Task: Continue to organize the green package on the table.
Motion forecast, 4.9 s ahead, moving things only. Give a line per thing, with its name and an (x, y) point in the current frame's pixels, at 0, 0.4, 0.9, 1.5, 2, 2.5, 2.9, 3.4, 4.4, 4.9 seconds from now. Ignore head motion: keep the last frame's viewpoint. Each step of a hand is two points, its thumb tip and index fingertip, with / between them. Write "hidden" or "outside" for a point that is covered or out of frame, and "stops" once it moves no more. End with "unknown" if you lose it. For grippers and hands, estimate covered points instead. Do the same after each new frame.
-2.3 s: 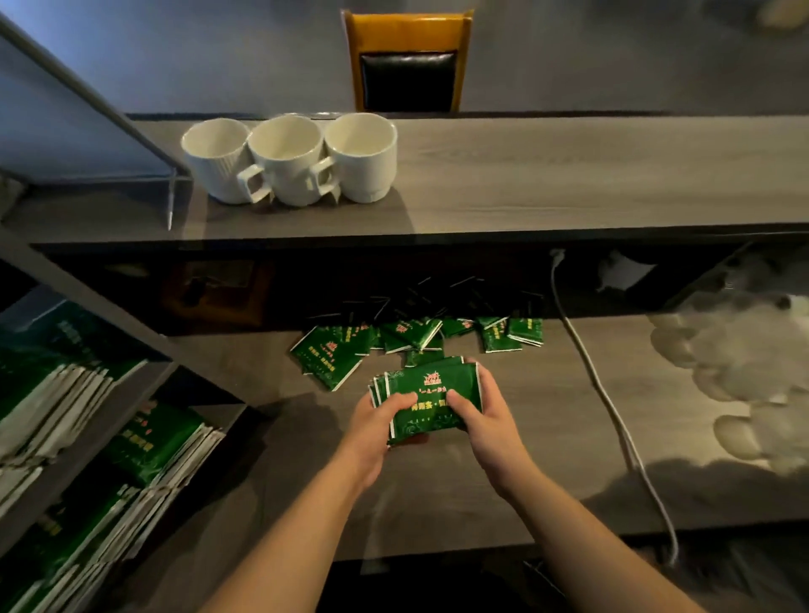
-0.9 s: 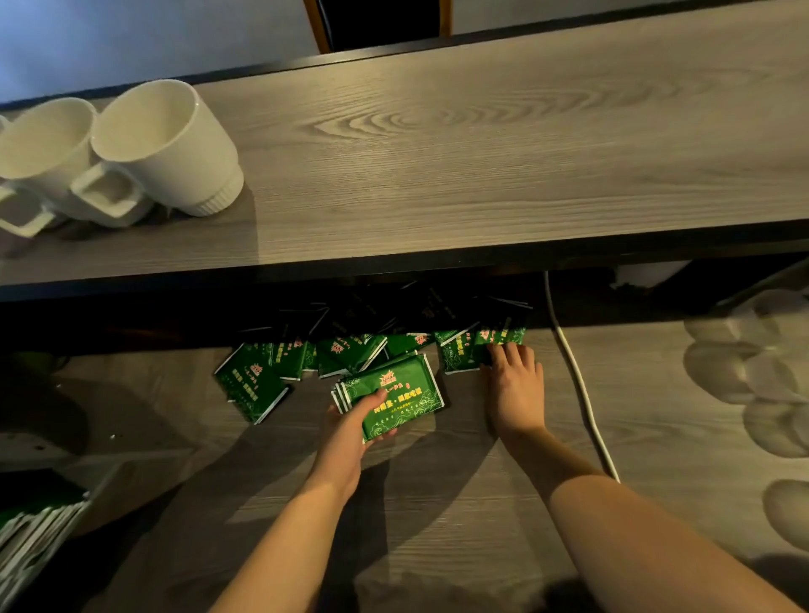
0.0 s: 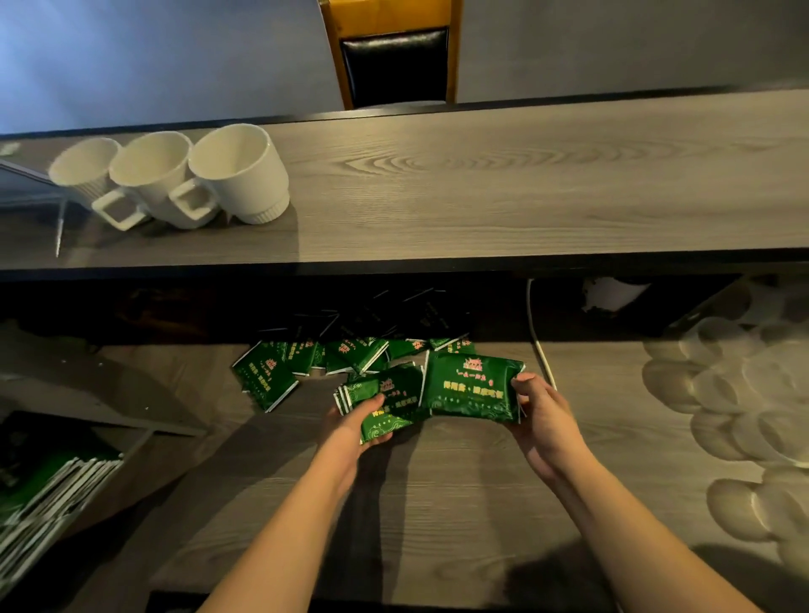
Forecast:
stack of green packets: (383, 399) (373, 406) (385, 404) (373, 389) (366, 390) (371, 405) (371, 418) (391, 417) (279, 415) (293, 414)
green packet: (474, 386) (420, 401) (383, 410) (369, 385) (363, 386) (367, 406) hidden hidden hidden hidden
green packet: (458, 346) (458, 346) (458, 346) (455, 356) (458, 363) (488, 398) (432, 407) (396, 420) (285, 417) (298, 415)
green packet: (370, 371) (370, 371) (370, 371) (370, 371) (370, 371) (370, 371) (370, 371) (370, 371) (371, 373) (384, 386)
left hand: (387, 397)/(363, 397) (393, 400)/(389, 406) (382, 411)/(381, 396) (368, 383)/(379, 381) (362, 387)/(373, 384) (367, 399)/(369, 392) (373, 401)/(383, 401) (380, 421)/(392, 416) (261, 404)/(287, 405) (276, 403)/(298, 400)
right hand: (508, 384)/(507, 382) (462, 388)/(463, 390) (399, 391)/(426, 363) (445, 363)/(474, 365) (459, 377)/(478, 375) (515, 401)/(511, 395) (463, 399)/(462, 400) (416, 411)/(420, 370) (368, 377)/(397, 384) (398, 389)/(408, 384)

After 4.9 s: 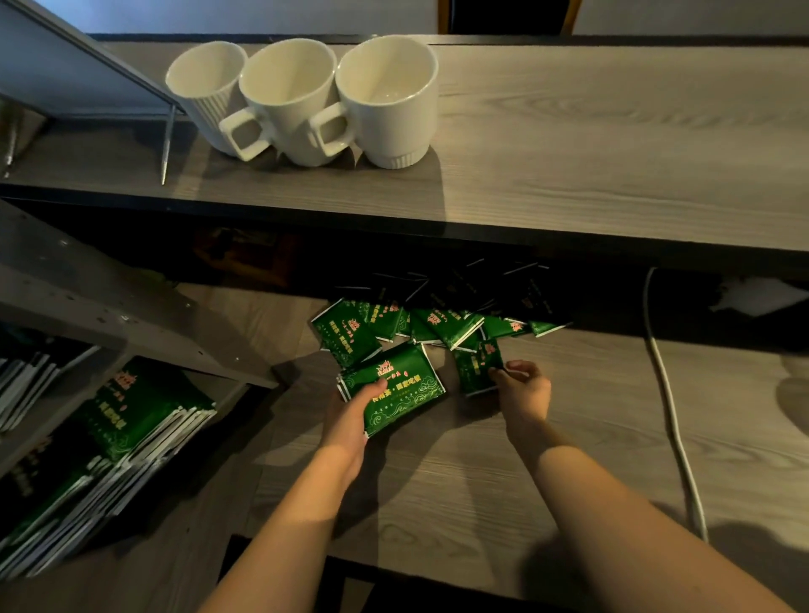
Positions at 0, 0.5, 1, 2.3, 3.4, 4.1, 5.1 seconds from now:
stack of green packets: (393, 387) (447, 393) (498, 408) (490, 391) (383, 352) (377, 365) (398, 398)
green packet: (394, 388) (451, 396) hidden hidden hidden hidden hidden
green packet: (478, 367) (575, 397) (521, 408) hidden (381, 351) (376, 364) hidden
green packet: (453, 326) (453, 326) (453, 326) (453, 326) (477, 323) (451, 329) (451, 382)
left hand: (386, 377)/(390, 370) (455, 381)/(439, 380) (512, 410)/(489, 387) (484, 423)/(470, 386) (377, 356)/(381, 347) (368, 368)/(379, 365) (396, 389)/(397, 376)
right hand: (493, 371)/(506, 368) (592, 381)/(580, 377) (533, 384)/(541, 366) (491, 424)/(515, 370) (450, 342)/(471, 318) (454, 355)/(463, 329) (460, 372)/(461, 359)

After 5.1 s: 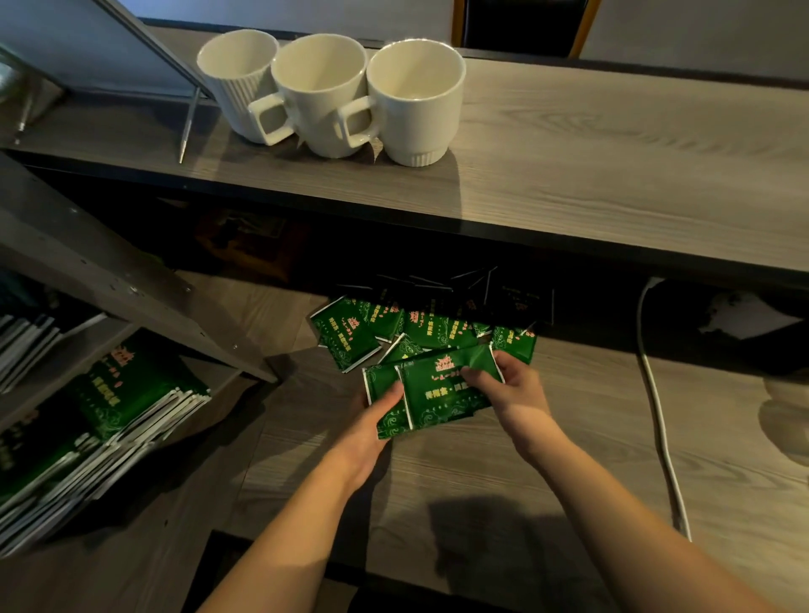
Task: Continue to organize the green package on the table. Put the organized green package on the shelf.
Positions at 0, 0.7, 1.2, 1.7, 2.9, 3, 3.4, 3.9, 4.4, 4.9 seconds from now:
stack of green packets: (397, 396) (408, 375) (394, 334) (310, 390) hidden hidden hidden hidden hidden hidden
green packet: (450, 383) (411, 376) (396, 334) (316, 391) hidden hidden hidden hidden hidden hidden
left hand: (400, 383)/(394, 376) (403, 366)/(409, 360) (362, 358)/(357, 324) (286, 363)/(315, 343) unknown
right hand: (461, 373)/(463, 360) (423, 363)/(462, 318) (375, 349)/(398, 315) (308, 353)/(305, 320) outside unknown

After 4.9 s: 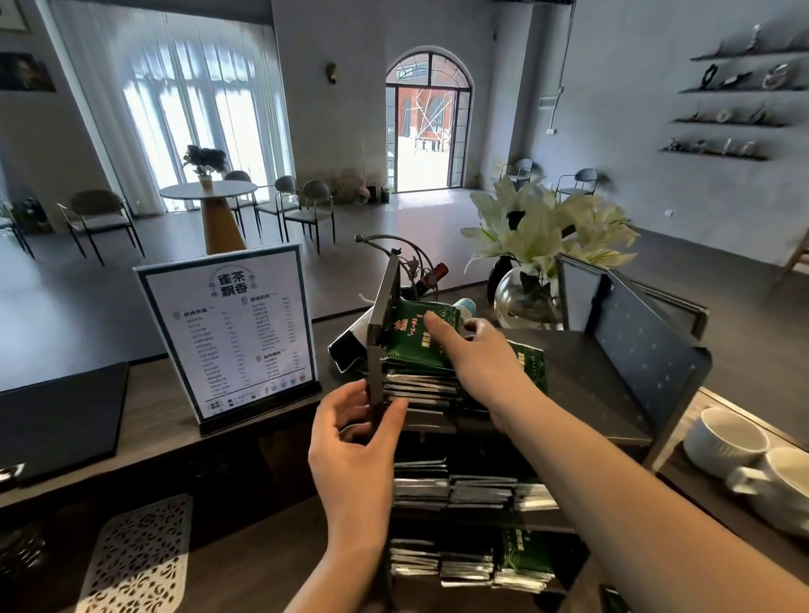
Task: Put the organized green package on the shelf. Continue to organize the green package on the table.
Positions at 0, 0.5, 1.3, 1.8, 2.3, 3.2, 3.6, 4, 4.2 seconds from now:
left hand: (402, 401)/(367, 383) (515, 521)/(505, 489) outside outside outside outside outside outside outside
right hand: (424, 311)/(452, 321) (542, 494)/(543, 434) outside outside outside outside outside outside outside

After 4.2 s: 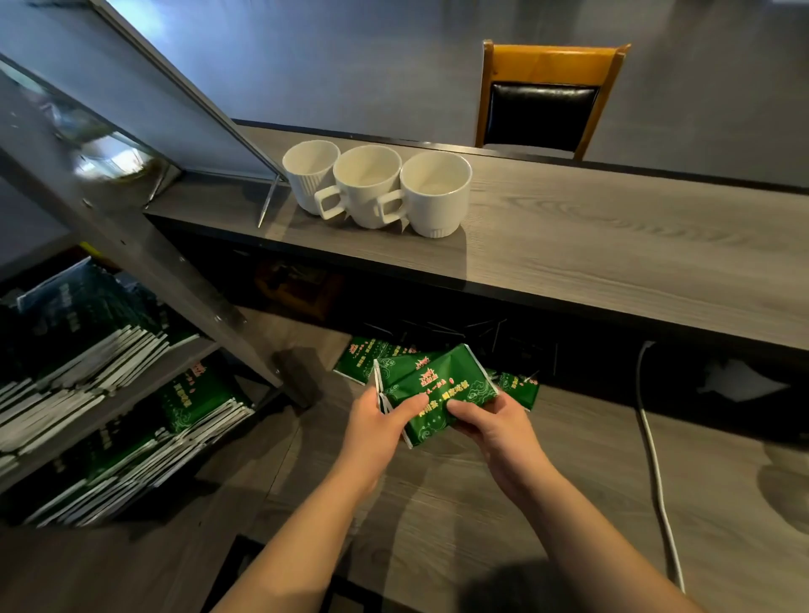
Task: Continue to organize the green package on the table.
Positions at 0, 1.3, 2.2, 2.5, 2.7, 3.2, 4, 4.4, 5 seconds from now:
green packet: (441, 393) (456, 381) (443, 383) (437, 391) (432, 398) (421, 405) (403, 401) (415, 400) hidden
green packet: hidden (529, 355) (516, 361) (505, 399) (504, 398) (498, 415) (462, 401) (488, 379) (455, 408)
left hand: (426, 396)/(419, 384) (451, 381)/(444, 377) (438, 381)/(435, 378) (431, 389)/(427, 386) (425, 394)/(424, 391) (420, 402)/(417, 400) (435, 401)/(421, 394) (409, 378)/(405, 376) (450, 392)/(442, 388)
right hand: (447, 402)/(455, 383) (493, 393)/(527, 363) (514, 397)/(515, 388) (506, 442)/(507, 429) (510, 444)/(507, 433) (530, 421)/(520, 414) (496, 427)/(491, 395) (520, 383)/(514, 376) (482, 392)/(491, 371)

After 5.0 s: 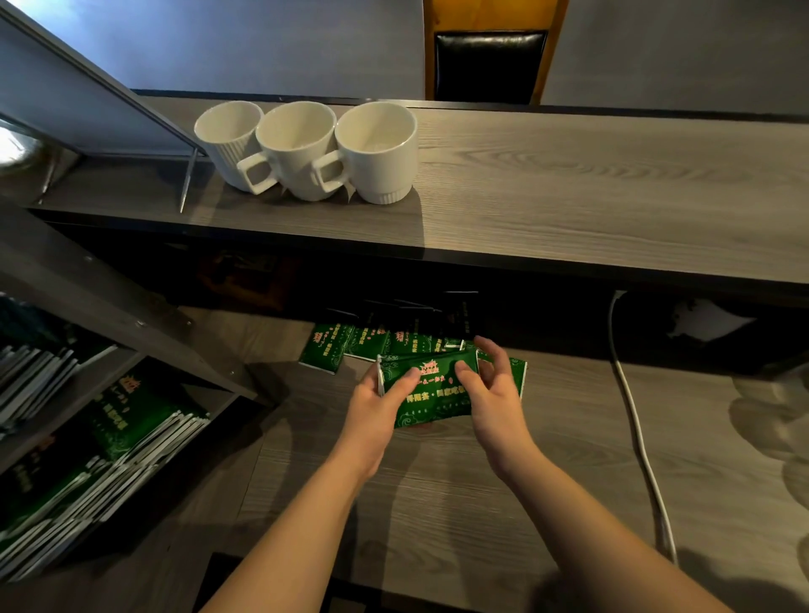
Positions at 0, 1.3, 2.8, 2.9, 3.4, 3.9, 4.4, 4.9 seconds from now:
green packet: (430, 388) (415, 379) hidden hidden hidden hidden hidden hidden
green packet: (511, 373) (487, 358) (432, 346) (426, 345) (414, 352) (404, 357) (343, 384) hidden
green packet: hidden (482, 385) (482, 385) (482, 385) (470, 370) (490, 360) (420, 379) (378, 372)
left hand: (422, 372)/(414, 368) (401, 376)/(388, 371) (403, 362)/(391, 352) (399, 363)/(386, 354) (393, 371)/(367, 359) (385, 372)/(367, 363) (376, 361)/(372, 366) (380, 357)/(359, 356)
right hand: (456, 367)/(464, 343) (498, 389)/(497, 377) (488, 369)/(494, 362) (486, 387)/(498, 376) (477, 402)/(489, 383) (504, 365)/(504, 356) (442, 359)/(437, 344) (412, 347)/(420, 321)

